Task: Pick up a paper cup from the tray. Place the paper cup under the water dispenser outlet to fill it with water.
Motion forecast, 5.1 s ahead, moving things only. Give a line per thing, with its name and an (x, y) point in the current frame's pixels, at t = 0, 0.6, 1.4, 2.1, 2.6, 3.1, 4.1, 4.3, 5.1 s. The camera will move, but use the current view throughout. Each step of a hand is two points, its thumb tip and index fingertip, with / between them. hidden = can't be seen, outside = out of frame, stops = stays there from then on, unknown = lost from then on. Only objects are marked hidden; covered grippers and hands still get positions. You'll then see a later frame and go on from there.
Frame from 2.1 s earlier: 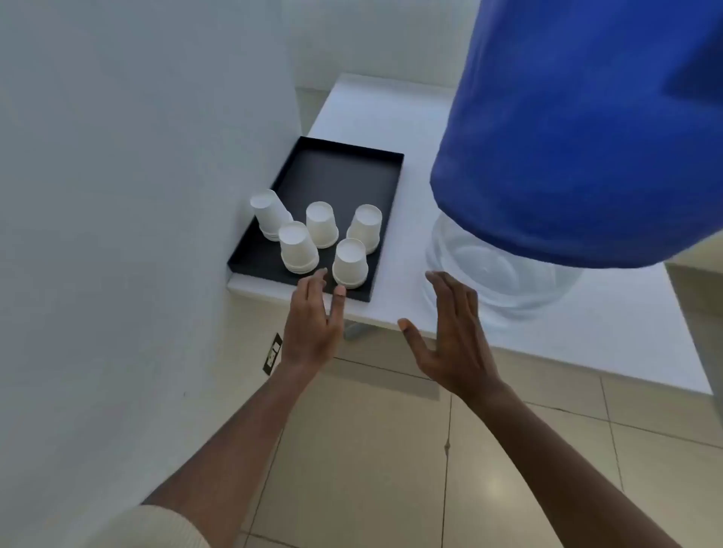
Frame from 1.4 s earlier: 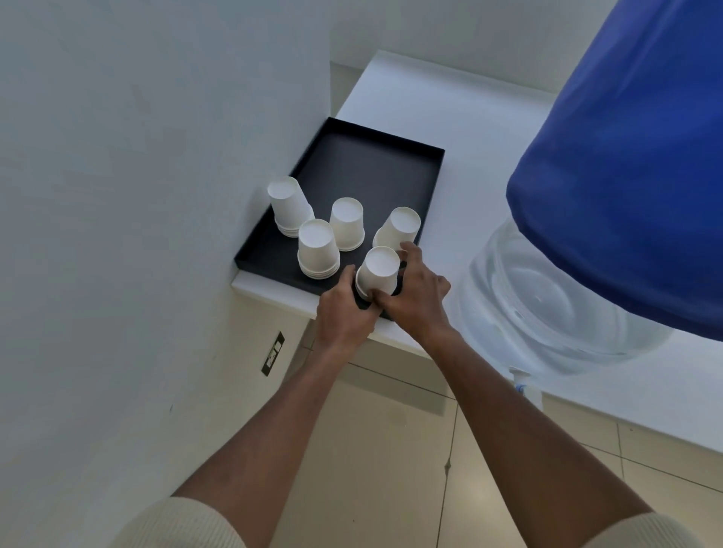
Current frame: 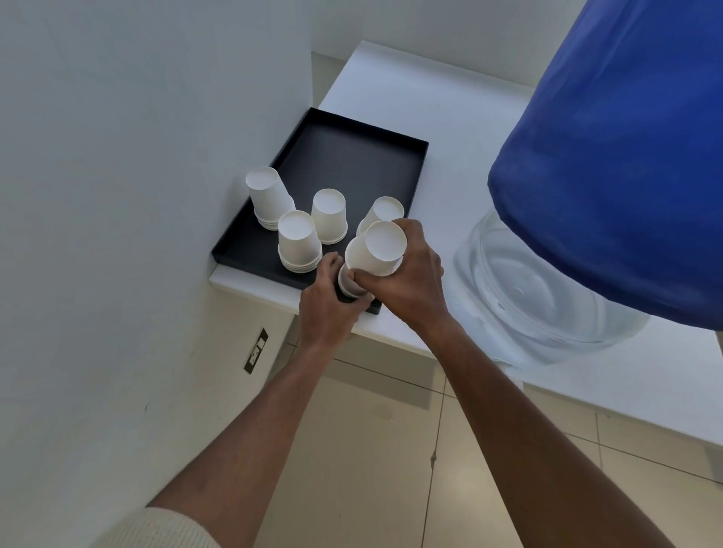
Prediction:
white paper cup: (377, 249) (430, 356) (501, 428) (501, 436) (507, 405) (499, 399) (502, 399) stops
left hand: (376, 295)/(346, 258) (385, 326)/(425, 375) (532, 463)/(494, 386) (531, 469)/(495, 410) (509, 410)/(515, 394) (515, 387)/(520, 382) (522, 378)/(526, 375) stops
right hand: (355, 272)/(388, 232) (402, 378)/(441, 333) (472, 465)/(524, 409) (475, 440)/(503, 418) (480, 408)/(501, 389) (469, 398)/(503, 385) (475, 397)/(510, 387) stops

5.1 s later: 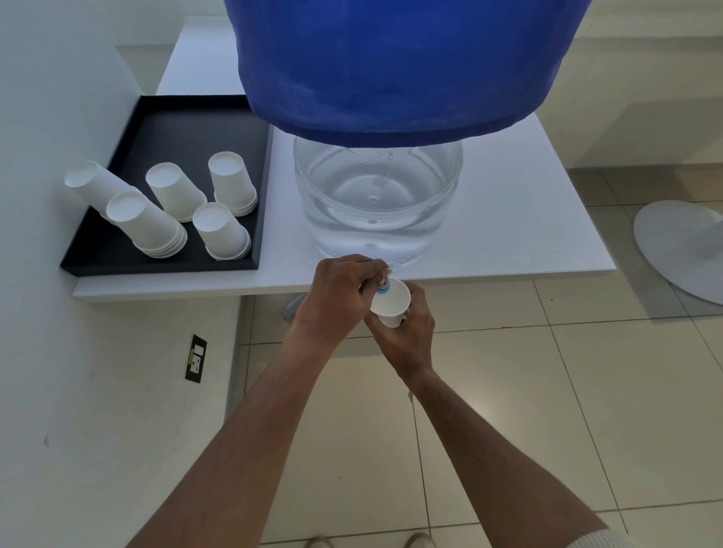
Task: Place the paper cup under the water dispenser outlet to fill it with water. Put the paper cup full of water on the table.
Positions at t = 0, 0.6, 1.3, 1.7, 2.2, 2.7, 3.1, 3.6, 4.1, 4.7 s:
white paper cup: (391, 302) (390, 302) (391, 303) (391, 304) (391, 305) (393, 305) (398, 313) (456, 306) (519, 240) (514, 224)
left hand: (380, 269)/(383, 267) (383, 258)/(380, 275) (389, 275)/(387, 282) (387, 295)/(385, 305) (387, 294)/(384, 302) (387, 292)/(384, 301) (328, 276)/(358, 308) (425, 309)/(439, 317) (490, 243)/(501, 250) (473, 249)/(478, 234)
right hand: (362, 307)/(393, 287) (363, 305)/(394, 287) (360, 303)/(391, 286) (366, 309)/(390, 287) (366, 311)/(392, 289) (367, 313)/(393, 290) (375, 317)/(405, 297) (432, 315)/(466, 284) (488, 248)/(531, 218) (486, 229)/(524, 210)

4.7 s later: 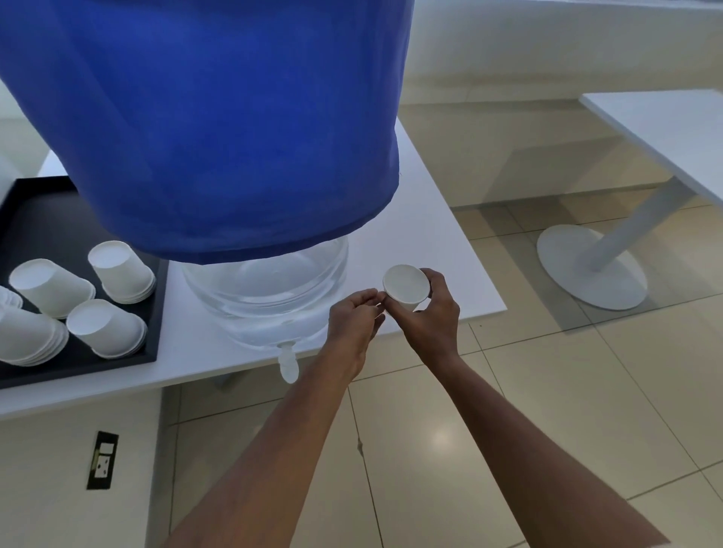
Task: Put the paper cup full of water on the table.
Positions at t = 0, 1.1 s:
left hand: (376, 312)/(379, 297) (388, 323)/(399, 302)

